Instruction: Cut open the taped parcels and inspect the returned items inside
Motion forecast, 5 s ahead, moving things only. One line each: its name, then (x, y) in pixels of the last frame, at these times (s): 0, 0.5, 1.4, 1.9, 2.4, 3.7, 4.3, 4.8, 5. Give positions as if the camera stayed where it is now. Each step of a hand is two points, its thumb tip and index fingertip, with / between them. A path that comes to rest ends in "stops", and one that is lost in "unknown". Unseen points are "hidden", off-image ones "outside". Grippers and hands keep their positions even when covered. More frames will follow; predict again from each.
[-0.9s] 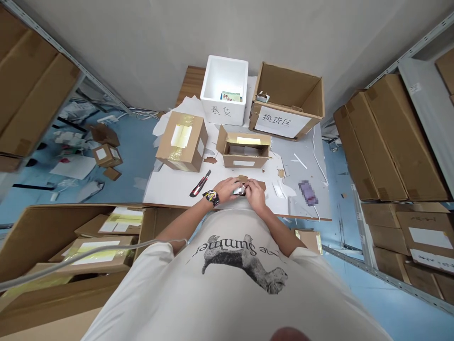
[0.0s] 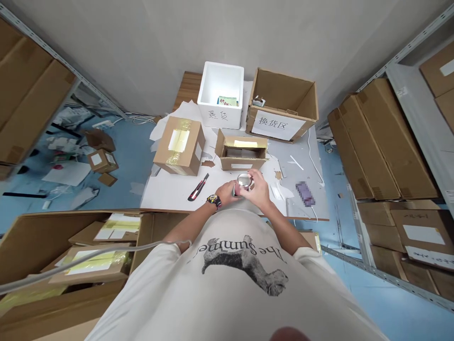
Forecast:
small green and white product box: (236, 191) (240, 193) (240, 193) (240, 193) (240, 193) (244, 189) (238, 182) (235, 185) (235, 185)
pink bottle: (244, 182) (250, 169) (241, 169) (230, 173) (224, 176) (249, 167) (246, 180) (241, 184) (237, 188)
left hand: (240, 198)/(240, 183) (235, 171)/(245, 176) (229, 176)/(241, 175) (218, 184)/(226, 173) (219, 194)/(218, 174) (244, 195)/(243, 179) (239, 194)/(233, 180) (236, 197)/(232, 184) (235, 195)/(233, 181)
right hand: (242, 187)/(244, 175) (266, 154)/(265, 144) (248, 155)/(247, 146) (236, 165)/(237, 162) (232, 170)/(241, 152) (257, 163)/(262, 156) (244, 187)/(246, 171) (238, 189)/(240, 174) (236, 193)/(233, 183)

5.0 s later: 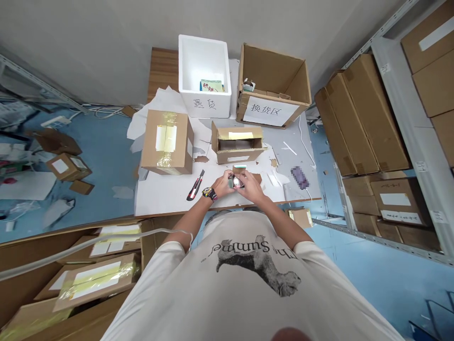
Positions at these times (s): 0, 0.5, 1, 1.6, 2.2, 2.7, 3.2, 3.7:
small green and white product box: (236, 180) (237, 180) (255, 182) (290, 44) (258, 89) (264, 84) stops
pink bottle: (238, 182) (238, 184) (255, 185) (290, 49) hidden hidden hidden hidden
open cardboard box with bubble wrap: (238, 144) (238, 144) (238, 144) (238, 144) (238, 144) (238, 144) (235, 145) (256, 158)
left hand: (236, 189)/(232, 175) (237, 190)/(236, 177) (254, 192)/(252, 179) (294, 55)/(291, 37) (257, 93)/(258, 88) (204, 136)/(196, 136) (210, 146)/(218, 149) (229, 163)/(232, 160)
right hand: (237, 188)/(233, 178) (236, 190)/(233, 185) (253, 190)/(253, 176) (285, 55)/(292, 36) (261, 96)/(258, 90) (272, 139)/(270, 137) (255, 150)/(252, 145) (277, 174)/(275, 169)

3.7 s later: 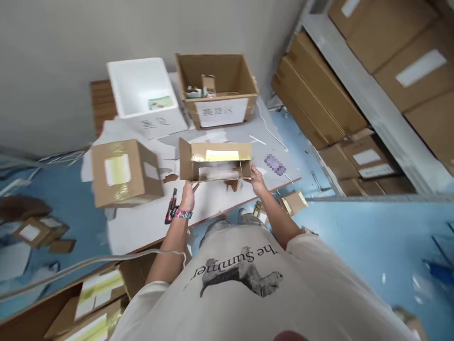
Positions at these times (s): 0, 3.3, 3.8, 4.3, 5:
cardboard parcel with yellow tape: (126, 172) (216, 170) (202, 173) (213, 175) (204, 183)
red and black utility knife: (171, 207) (171, 207) (171, 207) (171, 207) (148, 199)
left hand: (192, 175)/(198, 170) (199, 190)/(198, 183) (163, 191)/(186, 189) (196, 205)/(191, 193) (157, 194)/(159, 198)
right hand: (246, 170)/(244, 166) (242, 170)/(241, 169) (236, 175)/(234, 165) (245, 168)/(240, 171) (227, 176)/(228, 168)

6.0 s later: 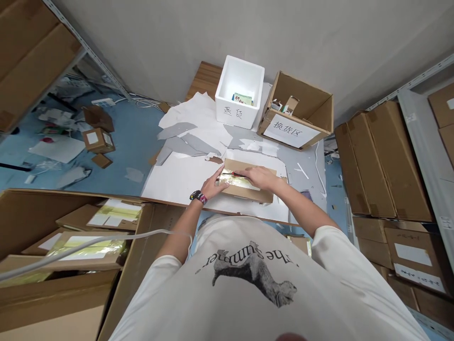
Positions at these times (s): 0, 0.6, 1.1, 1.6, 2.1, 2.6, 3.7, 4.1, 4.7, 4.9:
red and black utility knife: (240, 173) (238, 173) (250, 177) (283, 185) (288, 193) (289, 186) (275, 181) (284, 186) (284, 187) (283, 182)
left hand: (228, 184)/(223, 164) (228, 184)/(225, 165) (227, 184)/(222, 166) (227, 183)/(222, 165) (227, 184)/(223, 165) (251, 185)/(257, 168) (251, 179)/(260, 175) (248, 178)/(260, 175) (246, 177)/(256, 173) (247, 175)/(256, 170)
right hand: (246, 176)/(234, 172) (246, 176)/(232, 170) (260, 182)/(247, 177) (294, 190)/(278, 183) (299, 202)/(283, 190) (289, 194)/(288, 184) (269, 185)/(275, 179) (284, 197)/(284, 186) (285, 194)/(281, 183) (288, 190)/(286, 181)

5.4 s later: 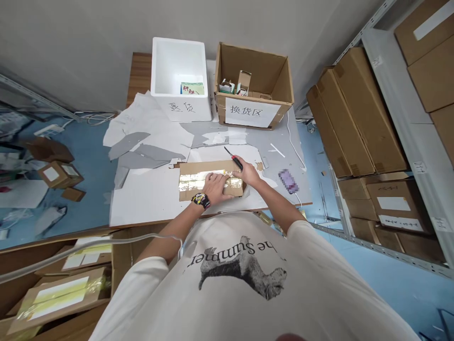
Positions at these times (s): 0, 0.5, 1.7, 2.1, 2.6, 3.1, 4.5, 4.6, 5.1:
red and black utility knife: (235, 159) (254, 178) (214, 183) (161, 199) (174, 187) (171, 186) (157, 199) (161, 199) (174, 190)
left hand: (234, 195)/(231, 178) (231, 196)/(232, 180) (213, 180)/(212, 172) (162, 197)/(166, 190) (171, 190)/(178, 189) (168, 189)/(173, 191) (157, 204)/(160, 193) (161, 204)/(164, 193) (169, 195)/(174, 186)
right hand: (232, 173)/(233, 155) (258, 179)/(252, 175) (217, 194)/(209, 188) (192, 200)/(191, 182) (194, 193)/(195, 187) (193, 193)/(191, 191) (197, 185)/(190, 169) (197, 183)/(190, 170) (196, 179)/(190, 169)

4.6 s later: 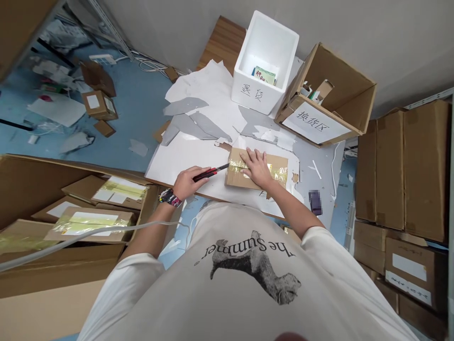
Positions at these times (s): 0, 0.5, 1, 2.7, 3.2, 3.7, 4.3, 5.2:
cardboard parcel with yellow tape: (257, 170) (256, 172) (256, 173) (253, 158) (250, 172) (254, 171) stops
red and black utility knife: (209, 172) (219, 169) (204, 158) (200, 166) (200, 166) (194, 160) (257, 165) (252, 166)
left hand: (209, 178)/(212, 168) (215, 172)/(219, 165) (204, 164)/(204, 154) (233, 166)/(230, 163) (220, 182)/(220, 173) (204, 163)/(200, 165) (232, 176)/(228, 150) (232, 176)/(236, 152)
right hand: (240, 171)/(239, 155) (242, 166)/(239, 155) (247, 157)/(242, 151) unknown

